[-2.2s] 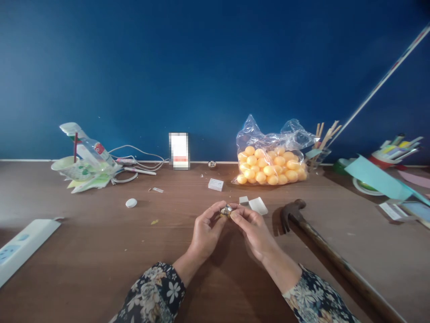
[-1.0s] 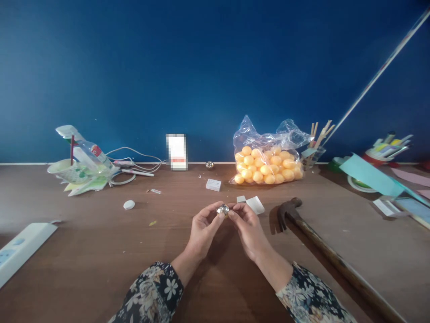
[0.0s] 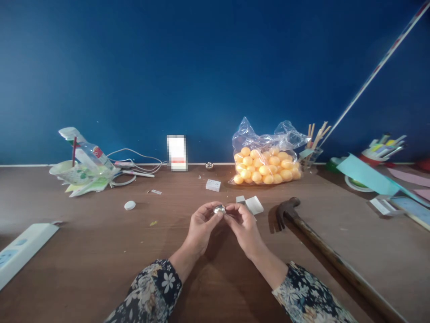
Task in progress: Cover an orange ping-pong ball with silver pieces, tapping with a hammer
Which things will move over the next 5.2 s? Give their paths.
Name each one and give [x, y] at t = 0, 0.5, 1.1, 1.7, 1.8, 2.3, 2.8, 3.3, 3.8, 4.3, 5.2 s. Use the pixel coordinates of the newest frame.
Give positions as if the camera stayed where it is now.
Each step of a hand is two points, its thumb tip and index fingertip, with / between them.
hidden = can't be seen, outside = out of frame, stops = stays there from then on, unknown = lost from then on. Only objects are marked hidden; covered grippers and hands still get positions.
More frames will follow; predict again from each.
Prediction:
left hand: [221, 214]/[219, 207] [217, 207]/[215, 199] [219, 209]/[216, 200] [222, 214]/[215, 199] [222, 214]/[215, 200] [216, 208]/[213, 200] [218, 209]/[213, 204] [223, 215]/[216, 204] stops
right hand: [223, 215]/[227, 212] [252, 198]/[251, 197] [246, 210]/[244, 214] [247, 208]/[244, 208] [247, 208]/[242, 207] [230, 205]/[228, 205] [225, 209]/[227, 210] [226, 210]/[227, 210] [223, 213]/[224, 213] stops

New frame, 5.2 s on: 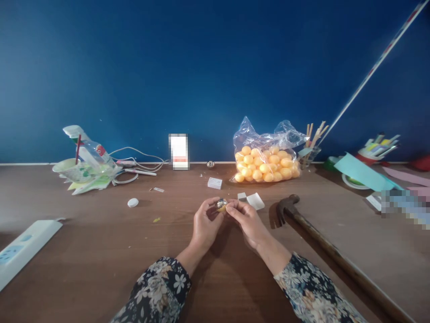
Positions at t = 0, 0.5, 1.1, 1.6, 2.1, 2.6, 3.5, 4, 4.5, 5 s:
left hand: [228, 213]/[219, 201] [226, 213]/[219, 201] [224, 215]/[222, 204] [223, 216]/[223, 205] [227, 216]/[224, 206] [224, 209]/[221, 202] [220, 205]/[219, 201] [220, 206]/[218, 198] [214, 199]/[213, 193] [218, 201]/[218, 197]
right hand: [227, 208]/[228, 210] [228, 208]/[228, 211] [228, 209]/[229, 212] [226, 210]/[228, 213] [226, 210]/[233, 208] [228, 206]/[230, 207] [223, 211]/[225, 204] [230, 210]/[226, 201] [247, 192]/[243, 189] [248, 202]/[247, 205]

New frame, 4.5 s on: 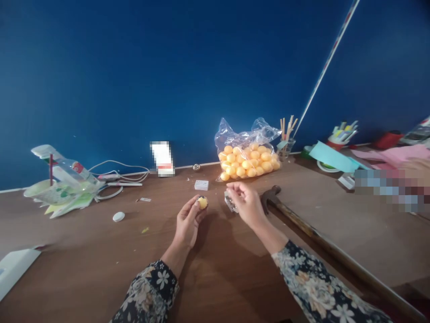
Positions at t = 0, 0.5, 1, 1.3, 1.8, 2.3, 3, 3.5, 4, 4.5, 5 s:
left hand: [199, 202]/[199, 197] [203, 204]/[204, 199] [204, 205]/[204, 199] [204, 206]/[203, 198] [207, 208]/[205, 199] stops
right hand: [229, 191]/[226, 189] [235, 200]/[234, 203] [234, 200]/[233, 202] [219, 201]/[220, 200] [214, 204]/[214, 205] stops

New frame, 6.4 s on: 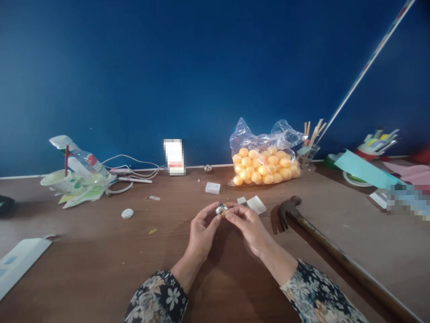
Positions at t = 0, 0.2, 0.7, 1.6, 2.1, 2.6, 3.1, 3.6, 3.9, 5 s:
claw hammer with wooden handle: [325, 247] [325, 247] [325, 247] [325, 247] [325, 247] [325, 247] [330, 250] [326, 266] [321, 284] [281, 280]
right hand: [227, 214]/[228, 217] [227, 214]/[228, 217] [227, 215]/[228, 218] [228, 216]/[230, 218] [227, 215]/[234, 214] [224, 215]/[229, 213] [300, 223]/[303, 217] unknown

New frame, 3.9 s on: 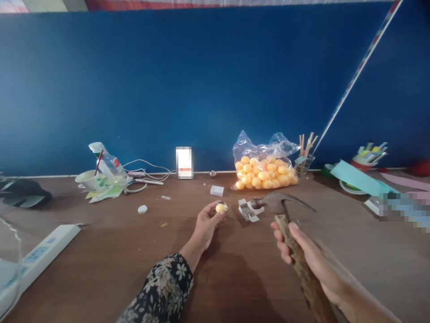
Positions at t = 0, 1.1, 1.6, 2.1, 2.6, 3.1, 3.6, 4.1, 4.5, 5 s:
claw hammer with wooden handle: [299, 256] [267, 250] [269, 250] [266, 254] [265, 251] [265, 251] [268, 246] [266, 245] [265, 246] [263, 249]
left hand: [224, 211]/[220, 202] [225, 213]/[221, 201] [225, 213]/[220, 201] [229, 217]/[224, 203] [231, 218]/[224, 203] [230, 219]/[223, 205] [227, 215]/[220, 204] stops
right hand: [286, 223]/[274, 227] [248, 225]/[245, 224] [249, 222]/[246, 221] [246, 227]/[244, 227] [246, 227]/[243, 226] [246, 227]/[242, 226] [250, 221]/[247, 221] [247, 222]/[244, 220] [246, 223]/[243, 222] [246, 225]/[243, 223]

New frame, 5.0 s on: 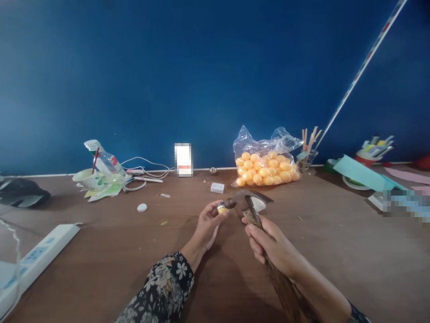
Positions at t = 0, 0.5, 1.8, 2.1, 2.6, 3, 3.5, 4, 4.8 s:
claw hammer with wooden handle: [267, 249] [268, 249] [273, 245] [270, 243] [316, 236] [319, 236] [321, 236] [318, 235] [325, 235]
left hand: [228, 213]/[223, 202] [227, 212]/[223, 201] [225, 210]/[220, 198] stops
right hand: [248, 223]/[245, 222] [249, 222]/[247, 220] [253, 219]/[249, 218] [251, 218]/[247, 218] [287, 219]/[286, 225] unknown

